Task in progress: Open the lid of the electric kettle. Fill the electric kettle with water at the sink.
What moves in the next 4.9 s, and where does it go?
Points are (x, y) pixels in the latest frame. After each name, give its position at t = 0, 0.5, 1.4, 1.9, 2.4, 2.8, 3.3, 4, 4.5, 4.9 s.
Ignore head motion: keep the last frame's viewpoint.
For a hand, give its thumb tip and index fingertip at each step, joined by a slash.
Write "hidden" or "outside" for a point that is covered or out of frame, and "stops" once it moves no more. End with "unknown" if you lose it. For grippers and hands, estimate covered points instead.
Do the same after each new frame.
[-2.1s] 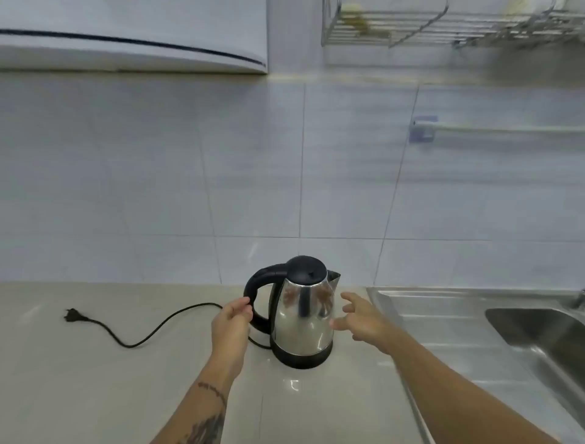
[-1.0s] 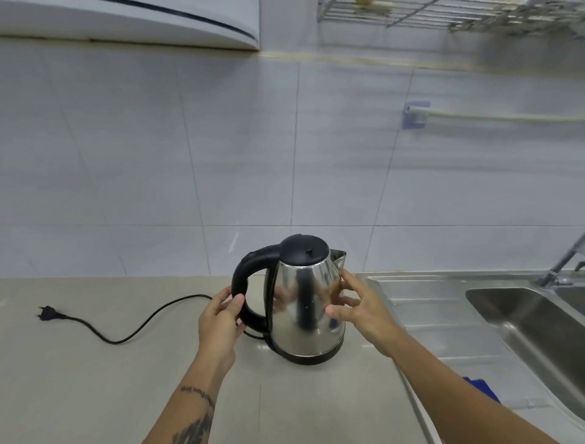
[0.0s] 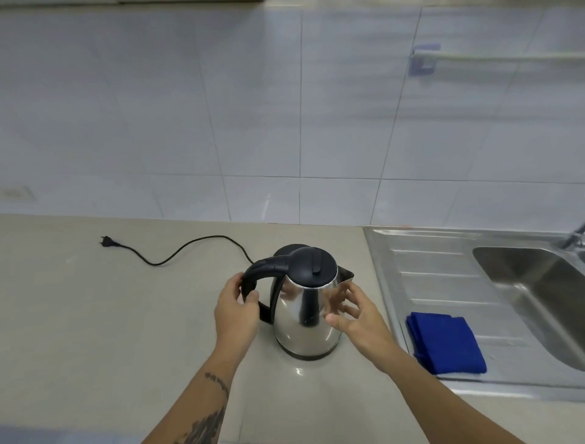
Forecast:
stainless steel electric kettle: (306, 304) (317, 307) (309, 305) (303, 302) (394, 289) outside outside outside outside (576, 267)
left hand: (254, 292)/(250, 272) (322, 265)/(288, 246) (256, 249)/(256, 273) (250, 291)/(252, 273) (328, 260)/(329, 242) (502, 295)/(506, 276) (581, 290)/(583, 274) (558, 260)/(558, 250) (553, 259)/(551, 253) (535, 259)/(539, 255)
right hand: (323, 317)/(332, 282) (327, 310)/(332, 287) (324, 308)/(333, 283) (326, 314)/(330, 280) (417, 306)/(423, 275) outside outside outside outside outside

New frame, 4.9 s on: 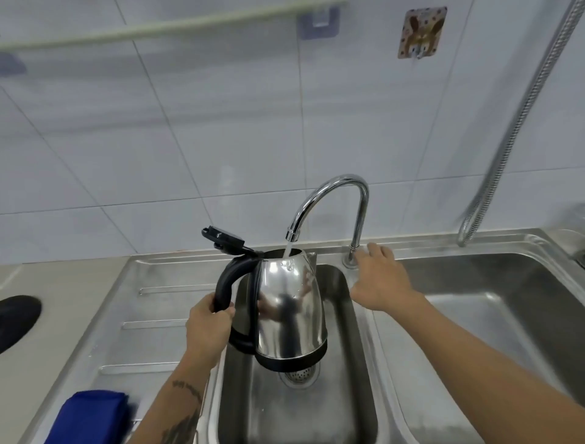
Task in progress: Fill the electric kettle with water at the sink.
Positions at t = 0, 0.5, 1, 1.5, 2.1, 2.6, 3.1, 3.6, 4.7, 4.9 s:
stainless steel electric kettle: (288, 309) (281, 312) (273, 327) (278, 318) (291, 306) (289, 310) (289, 308) (286, 304) (280, 308) (280, 307)
chrome faucet lever: (367, 254) (361, 258) (361, 258) (361, 258) (355, 258) (343, 282) stops
left hand: (232, 306)/(234, 301) (227, 309)/(231, 296) (217, 322)/(221, 305) (225, 308)/(228, 294) (237, 301)/(239, 285) (235, 303)/(236, 288) (237, 304)/(238, 289) (232, 305)/(234, 287) (223, 303)/(222, 287) (224, 304)/(222, 288)
right hand: (359, 289)/(356, 264) (285, 306)/(295, 285) (283, 328)/(299, 306) (293, 308)/(309, 300) (352, 269)/(358, 241) (361, 324)/(365, 280) (303, 306)/(307, 285) (294, 304)/(305, 276) (296, 317)/(307, 297) (300, 316)/(304, 284)

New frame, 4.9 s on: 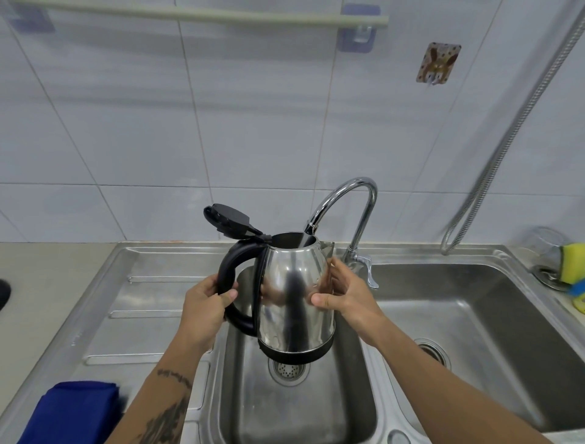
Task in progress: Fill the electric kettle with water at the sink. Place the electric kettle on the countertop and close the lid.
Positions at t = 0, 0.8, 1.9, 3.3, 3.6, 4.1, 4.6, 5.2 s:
stainless steel electric kettle: (293, 298) (294, 300) (295, 297) (293, 289) (286, 296) (258, 376) outside outside
chrome faucet lever: (370, 275) (370, 275) (370, 275) (373, 246) stops
left hand: (235, 293)/(235, 276) (238, 292)/(241, 279) (238, 290)/(241, 279) (242, 282)/(246, 273) (233, 292)/(237, 279) (184, 365)/(190, 347) outside/(105, 434) outside
right hand: (313, 306)/(318, 276) (307, 310)/(310, 286) (326, 298)/(326, 266) (375, 238)/(390, 237) (356, 278)/(362, 269) (284, 390)/(281, 342) outside/(247, 425) outside

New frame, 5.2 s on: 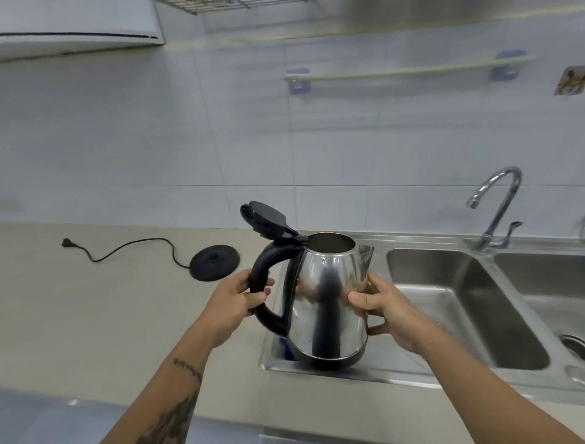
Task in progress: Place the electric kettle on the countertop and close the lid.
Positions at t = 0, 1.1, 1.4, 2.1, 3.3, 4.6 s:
stainless steel electric kettle: (325, 298) (226, 300) (224, 300) (211, 298) (220, 290) (218, 286)
folded blue cloth: (286, 349) (286, 349) (286, 349) (286, 349) (286, 349) (316, 327)
left hand: (261, 298)/(271, 278) (170, 302)/(178, 282) (170, 300)/(175, 281) (146, 251)/(139, 225) (215, 272)/(220, 251) (270, 348)/(280, 332)
right hand: (347, 301)/(351, 291) (225, 304)/(233, 273) (222, 315)/(234, 290) (223, 308)/(233, 287) (228, 295)/(244, 262) (286, 336)/(302, 308)

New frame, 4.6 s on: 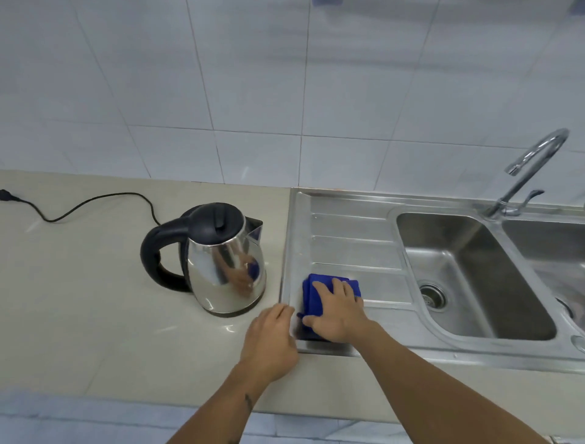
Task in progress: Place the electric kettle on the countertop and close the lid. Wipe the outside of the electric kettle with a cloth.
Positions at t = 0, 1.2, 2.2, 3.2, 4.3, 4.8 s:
stainless steel electric kettle: (222, 261) (214, 260) (222, 254) (225, 252) (211, 241) (208, 242)
folded blue cloth: (330, 300) (208, 254) (214, 245) (229, 273) (215, 283) (223, 262)
left hand: (289, 331)/(297, 311) (167, 268)/(187, 227) (172, 268)/(192, 233) (177, 270)/(194, 232) (181, 273)/(189, 226) (178, 271)/(188, 223)
right hand: (303, 316)/(317, 281) (206, 279)/(237, 227) (223, 250)/(264, 221) (232, 292)/(256, 260) (201, 306)/(230, 279) (217, 284)/(246, 251)

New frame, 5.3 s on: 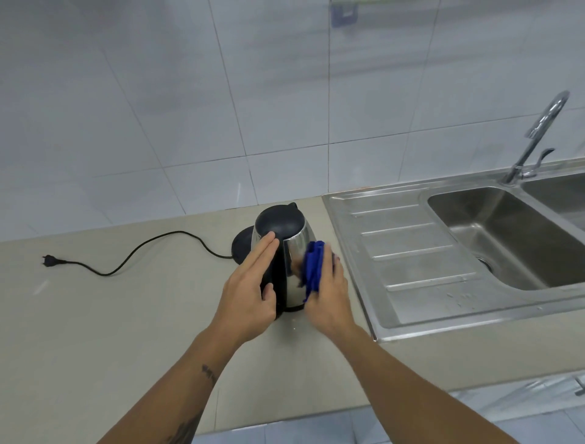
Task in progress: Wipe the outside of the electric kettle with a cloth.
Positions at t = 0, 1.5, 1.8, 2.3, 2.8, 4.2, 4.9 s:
stainless steel electric kettle: (284, 257) (278, 255) (274, 256) (268, 262) (271, 262) (285, 279) (294, 278)
folded blue cloth: (314, 266) (301, 263) (300, 281) (302, 266) (302, 241) (324, 269) (333, 280)
left hand: (265, 286)/(276, 237) (276, 251)/(257, 220) (274, 252)/(258, 219) (270, 248)/(258, 213) (268, 254)/(261, 215) (284, 264)/(290, 222) (309, 262)/(285, 220)
right hand: (311, 298)/(322, 247) (298, 297)/(299, 254) (297, 315)/(303, 272) (299, 295)/(298, 262) (308, 263)/(291, 235) (332, 297)/(320, 251) (348, 297)/(324, 265)

